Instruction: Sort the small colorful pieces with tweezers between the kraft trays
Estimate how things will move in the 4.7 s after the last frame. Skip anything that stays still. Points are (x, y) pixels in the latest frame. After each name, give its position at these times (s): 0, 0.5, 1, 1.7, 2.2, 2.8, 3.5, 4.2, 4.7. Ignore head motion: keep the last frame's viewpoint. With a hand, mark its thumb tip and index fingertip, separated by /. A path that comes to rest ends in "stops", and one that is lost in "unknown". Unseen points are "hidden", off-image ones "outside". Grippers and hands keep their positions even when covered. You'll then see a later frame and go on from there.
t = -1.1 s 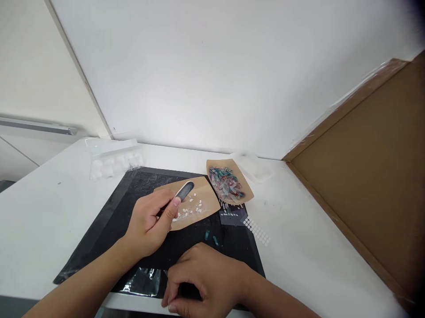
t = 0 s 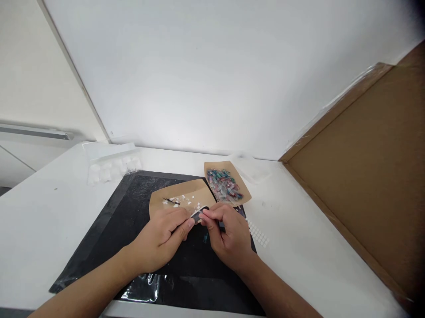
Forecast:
black nail file: (195, 216) (196, 212) (195, 211) stops
small pink artificial nail tip: (201, 215) (200, 216) (199, 215) (235, 184) hidden hidden hidden hidden hidden
small translucent artificial nail tip: hidden hidden hidden hidden hidden hidden hidden (232, 182) (215, 196)
left hand: (193, 220)/(185, 240) (192, 216)/(184, 237) (190, 215)/(182, 235) (188, 213)/(181, 232) stops
right hand: (205, 215)/(205, 218) (205, 215)/(205, 219) (203, 215)/(204, 219) (237, 185)/(235, 184) (232, 187)/(232, 191) (227, 193)/(220, 191) (219, 197)/(220, 198) (235, 183)/(234, 184) (218, 197)/(215, 194)

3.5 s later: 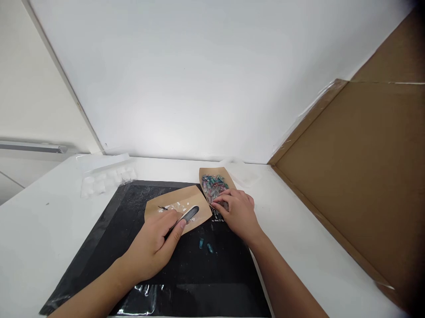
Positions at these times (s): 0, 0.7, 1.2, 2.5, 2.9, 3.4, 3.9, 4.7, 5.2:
small translucent artificial nail tip: hidden (223, 187) (208, 201) (198, 212) (200, 211) (195, 215) (199, 212) (193, 217) (193, 215)
left hand: (183, 222)/(176, 238) (183, 222)/(177, 237) (184, 221)/(179, 236) (188, 223)/(185, 241) (190, 223)/(190, 241) (188, 221)/(186, 242) (188, 224)/(185, 246) (188, 220)/(183, 241) (187, 221)/(182, 241)
right hand: (213, 202)/(214, 203) (226, 188)/(226, 188) (210, 202)/(208, 199) (202, 211)/(204, 214) (203, 211)/(203, 214) (198, 215)/(200, 222) (202, 212)/(204, 219) (197, 215)/(200, 224) (196, 215)/(199, 224)

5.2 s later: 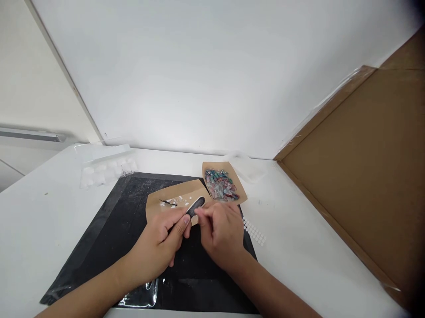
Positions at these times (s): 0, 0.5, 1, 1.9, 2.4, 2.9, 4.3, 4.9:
small translucent artificial nail tip: (197, 210) (197, 211) (198, 205) (211, 210) (203, 209) (201, 208) (235, 182) hidden
left hand: (191, 217)/(185, 237) (189, 215)/(185, 238) (189, 217)/(185, 239) (185, 218)/(198, 215) (190, 216)/(194, 210) (192, 220)/(195, 217) stops
right hand: (200, 211)/(203, 220) (201, 209)/(205, 219) (201, 204)/(205, 214) (213, 214)/(214, 216) (208, 212)/(208, 215) (205, 208)/(206, 213) (236, 182)/(238, 182) (237, 181)/(234, 182)

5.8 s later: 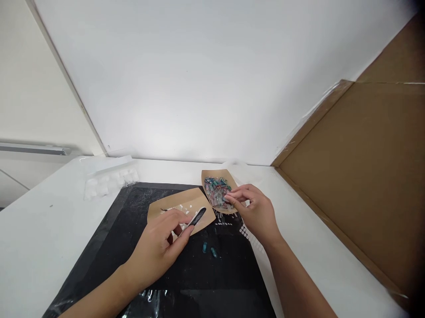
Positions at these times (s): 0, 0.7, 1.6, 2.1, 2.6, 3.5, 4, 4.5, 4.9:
black nail file: (196, 219) (196, 218) (196, 218) (196, 221) (194, 223) (193, 225) (191, 227) stops
small pale pink artificial nail tip: hidden hidden (228, 193) (203, 213) (202, 215) (199, 218) (197, 220) (199, 218) (195, 223)
left hand: (189, 227)/(193, 223) (189, 227)/(193, 223) (190, 226)/(194, 225) (194, 227)/(197, 224) (198, 229)/(200, 225) (197, 230)/(196, 231) (196, 233)/(196, 232) (195, 232)/(194, 231) (194, 229)/(194, 228)
right hand: (227, 194)/(229, 198) (231, 194)/(231, 205) (231, 193)/(232, 195) (206, 214)/(205, 207) (206, 216)/(205, 217) (204, 216)/(207, 227) (203, 219)/(206, 230) (204, 219)/(207, 230) (201, 220)/(204, 232)

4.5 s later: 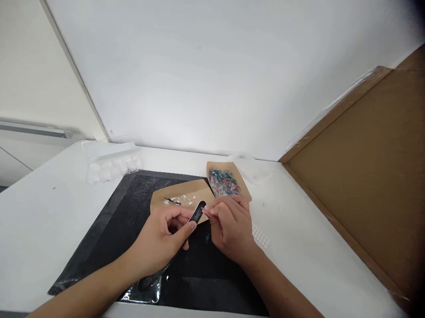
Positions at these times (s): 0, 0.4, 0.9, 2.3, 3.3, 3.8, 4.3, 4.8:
black nail file: (196, 216) (193, 215) (194, 214) (194, 210) (190, 205) stops
small pale pink artificial nail tip: (203, 209) (199, 214) (198, 210) (206, 207) (234, 183) hidden hidden hidden
left hand: (198, 223)/(197, 222) (198, 220)/(197, 219) (199, 222)/(198, 220) (196, 217)/(196, 217) (191, 214)/(190, 206) stops
right hand: (208, 210)/(211, 222) (205, 212)/(208, 224) (205, 208)/(208, 220) (211, 206)/(213, 213) (236, 186)/(236, 183) (237, 185)/(237, 184) (241, 186)/(240, 183) (243, 183)/(242, 182)

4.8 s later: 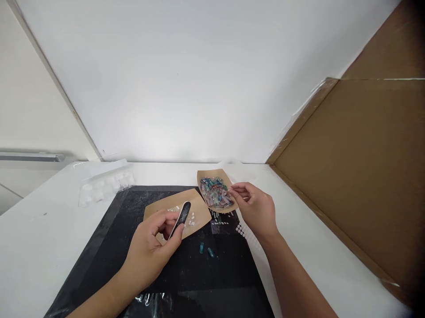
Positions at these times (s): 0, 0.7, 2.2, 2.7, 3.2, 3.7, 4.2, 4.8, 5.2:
right hand: (231, 190)/(231, 188) (233, 187)/(224, 190) (228, 190)/(230, 195) (227, 192)/(216, 193) (215, 203)/(213, 191) (218, 202)/(215, 199) (234, 187)/(224, 188) (230, 203)/(231, 201) (228, 202)/(228, 203)

